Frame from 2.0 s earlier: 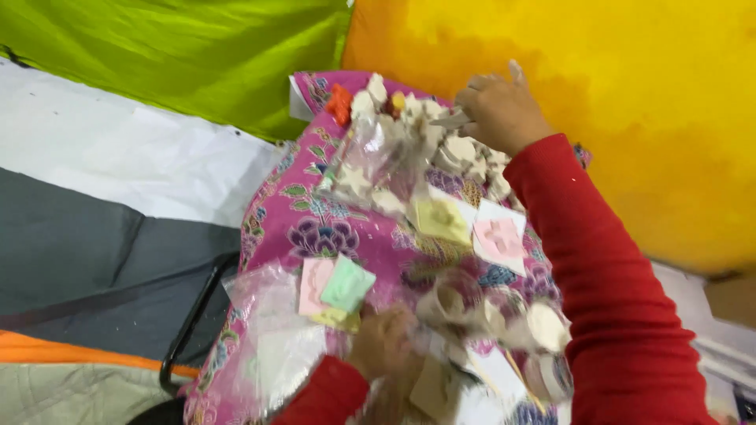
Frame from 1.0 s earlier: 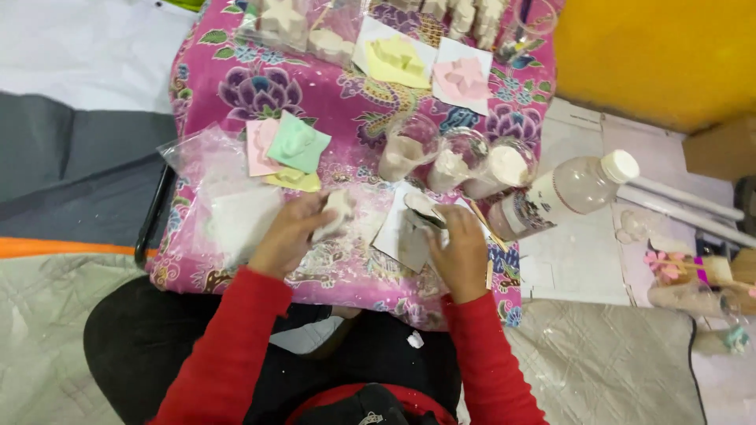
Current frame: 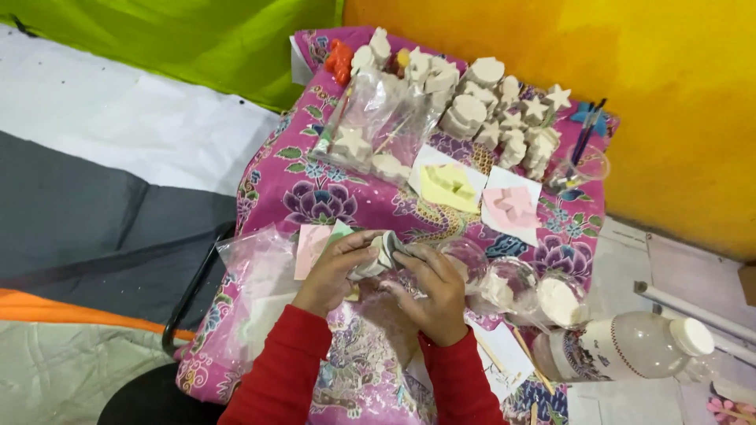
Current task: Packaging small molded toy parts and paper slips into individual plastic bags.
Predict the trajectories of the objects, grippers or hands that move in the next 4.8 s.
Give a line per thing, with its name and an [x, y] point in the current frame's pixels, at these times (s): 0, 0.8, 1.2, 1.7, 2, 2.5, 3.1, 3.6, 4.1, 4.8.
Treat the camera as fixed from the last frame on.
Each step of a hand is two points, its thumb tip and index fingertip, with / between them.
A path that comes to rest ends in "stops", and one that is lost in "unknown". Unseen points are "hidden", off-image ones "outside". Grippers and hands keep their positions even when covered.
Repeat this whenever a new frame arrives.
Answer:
white molded plaster figure: [377, 255] [396, 277] [402, 285] [409, 317] [409, 316] [406, 323] [408, 327] [404, 328] [407, 317] [413, 299]
folded gray sandpaper piece: [402, 250] [412, 276] [426, 285] [428, 308] [432, 312] [427, 320] [426, 320] [429, 320] [429, 318] [439, 308]
left hand: [377, 248]/[386, 229] [398, 271]/[411, 257] [401, 283]/[419, 260] [410, 314]/[430, 292] [410, 316]/[428, 291] [407, 324]/[427, 299] [412, 324]/[428, 302] [406, 325]/[421, 300] [406, 315]/[420, 289] [411, 296]/[422, 282]
right hand: [385, 277]/[395, 254] [416, 290]/[409, 284] [430, 304]/[426, 302] [433, 331]/[425, 324] [440, 339]/[429, 329] [435, 346]/[426, 339] [428, 339]/[426, 333] [436, 336]/[430, 332] [428, 338]/[425, 329] [435, 337]/[434, 317]

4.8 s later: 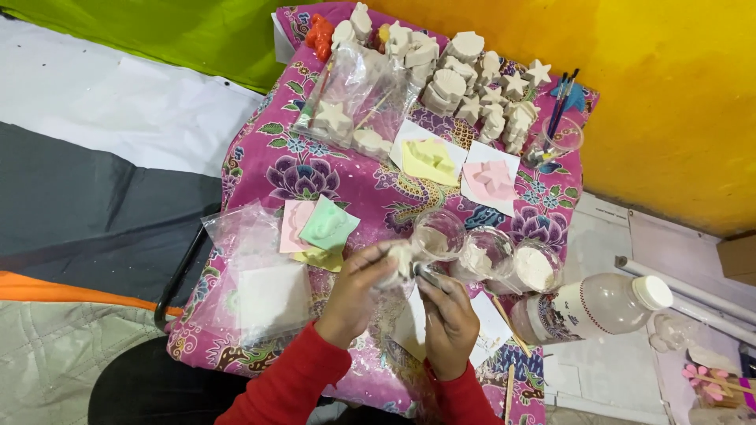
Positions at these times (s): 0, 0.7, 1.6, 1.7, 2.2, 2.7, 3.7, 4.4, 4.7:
white molded plaster figure: [398, 262] [400, 257] [393, 252] stops
folded gray sandpaper piece: [426, 275] [415, 274] [400, 291] [401, 289] [406, 277] [394, 290] [393, 291] [400, 289] [404, 285]
left hand: [396, 259]/[407, 246] [394, 255]/[399, 239] [387, 252]/[391, 238] [386, 252]/[391, 239] [385, 247]/[392, 232] [380, 243]/[385, 234] [377, 244]/[385, 233] [380, 246]/[388, 237] [381, 246]/[388, 241]
right hand: [420, 298]/[418, 278] [412, 280]/[411, 273] [398, 294]/[391, 281] [399, 289]/[394, 280] [403, 281]/[400, 267] [387, 295]/[384, 282] [384, 297]/[379, 283] [386, 289]/[394, 292] [390, 282]/[395, 289]

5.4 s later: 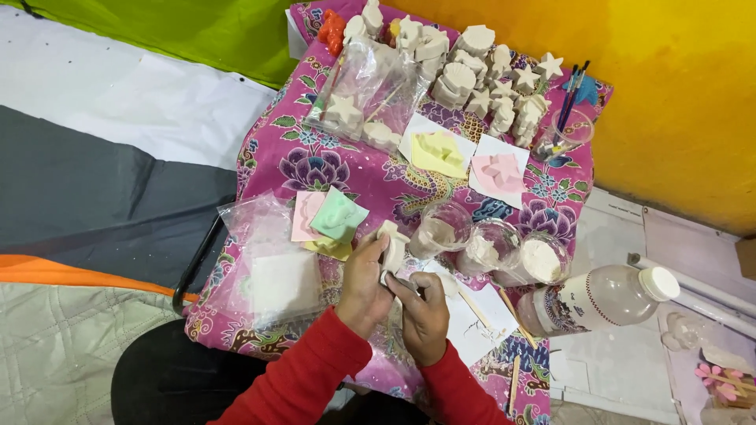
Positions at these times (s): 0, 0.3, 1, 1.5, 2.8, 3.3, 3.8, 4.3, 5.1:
white molded plaster figure: [391, 248] [393, 248] [401, 277] [416, 273] [422, 259] [420, 259] [412, 264] [402, 256] [413, 264]
folded gray sandpaper piece: [399, 284] [419, 276] [443, 254] [457, 262] [452, 271] [445, 269] [445, 269] [432, 274] [425, 279]
left hand: [382, 240]/[389, 233] [385, 237]/[391, 231] [397, 273]/[403, 262] [422, 267]/[422, 252] [415, 262]/[423, 243] [417, 263]/[425, 245] [407, 263]/[418, 247] [388, 256]/[398, 244] [401, 273]/[410, 249]
right hand: [399, 295]/[388, 277] [410, 287]/[408, 267] [435, 268]/[432, 254] [445, 265]/[446, 255] [437, 273]/[437, 263] [433, 273]/[431, 261] [434, 273]/[432, 262] [419, 279]/[422, 271] [426, 280]/[446, 301]

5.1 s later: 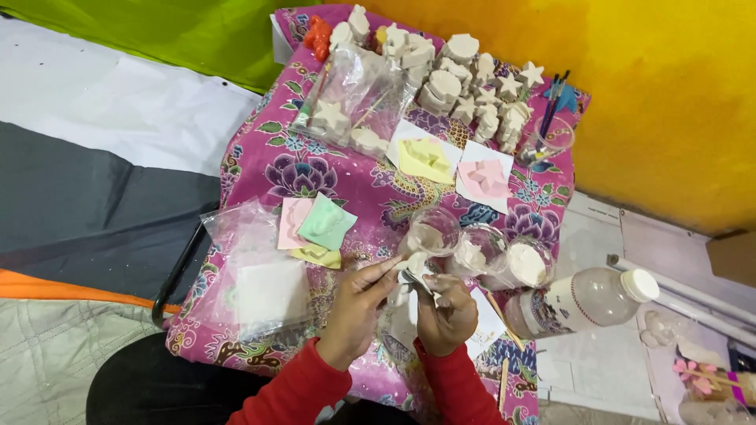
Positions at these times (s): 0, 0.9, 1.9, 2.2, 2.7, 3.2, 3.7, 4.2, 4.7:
folded gray sandpaper piece: [419, 286] [428, 298] [426, 296] [426, 288] [429, 293] [430, 280] [428, 281] [427, 281] [420, 280]
left hand: [396, 279]/[404, 255] [405, 295]/[412, 264] [405, 294]/[409, 265] [404, 291]/[411, 266] [409, 284]/[415, 261] [398, 271]/[413, 256] [406, 299]/[418, 258] [406, 274]/[413, 259] [396, 273]/[403, 271]
right hand: [420, 286]/[439, 308] [421, 291]/[426, 289] [423, 293]/[427, 292] [425, 287]/[426, 286] [428, 294]/[415, 290] [437, 285]/[452, 272] [429, 289]/[448, 267] [424, 287]/[432, 276] [421, 286]/[431, 277]

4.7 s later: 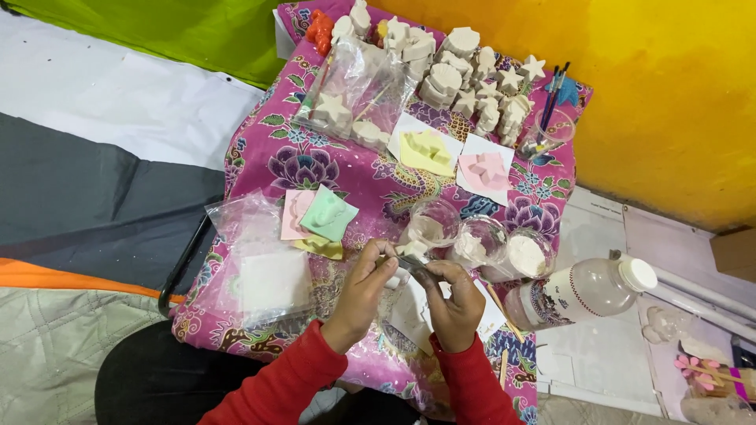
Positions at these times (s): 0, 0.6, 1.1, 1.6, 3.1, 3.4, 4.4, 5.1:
white molded plaster figure: [406, 259] [412, 261] [412, 260] [408, 260] [418, 247] [409, 246] [403, 240] [391, 239]
left hand: [393, 262]/[400, 261] [397, 276]/[401, 256] [396, 274]/[399, 256] [393, 274]/[399, 259] [407, 259]/[421, 235] [393, 253]/[407, 230] [387, 248]/[404, 217] [395, 254]/[399, 230]
right hand: [418, 275]/[428, 266] [425, 275]/[431, 278] [428, 276]/[433, 283] [432, 288]/[435, 284] [428, 278]/[435, 265] [423, 275]/[423, 271] [418, 288]/[417, 279] [414, 272]/[411, 259]

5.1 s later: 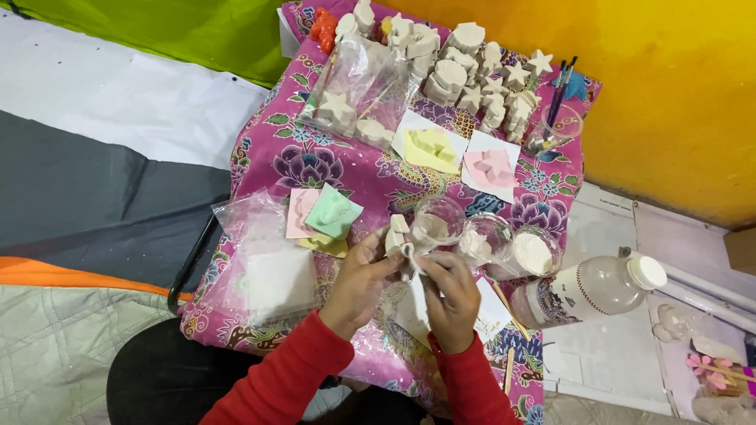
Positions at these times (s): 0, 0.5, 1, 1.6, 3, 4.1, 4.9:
white molded plaster figure: [397, 237] [395, 239] [393, 245] [385, 240] [389, 252] [401, 246] [407, 250]
folded gray sandpaper piece: [412, 262] [410, 279] [422, 279] [407, 277] [419, 276] [404, 281] [409, 273]
left hand: [402, 252]/[405, 228] [395, 251]/[398, 230] [392, 253]/[396, 233] [387, 253]/[383, 225] [384, 257]/[393, 239] [381, 245]/[398, 252] [389, 253]/[408, 253]
right hand: [421, 271]/[417, 257] [405, 282]/[400, 273] [418, 279]/[414, 269] [403, 284]/[400, 271] [411, 294]/[412, 274] [418, 283]/[396, 266] [415, 275]/[394, 259]

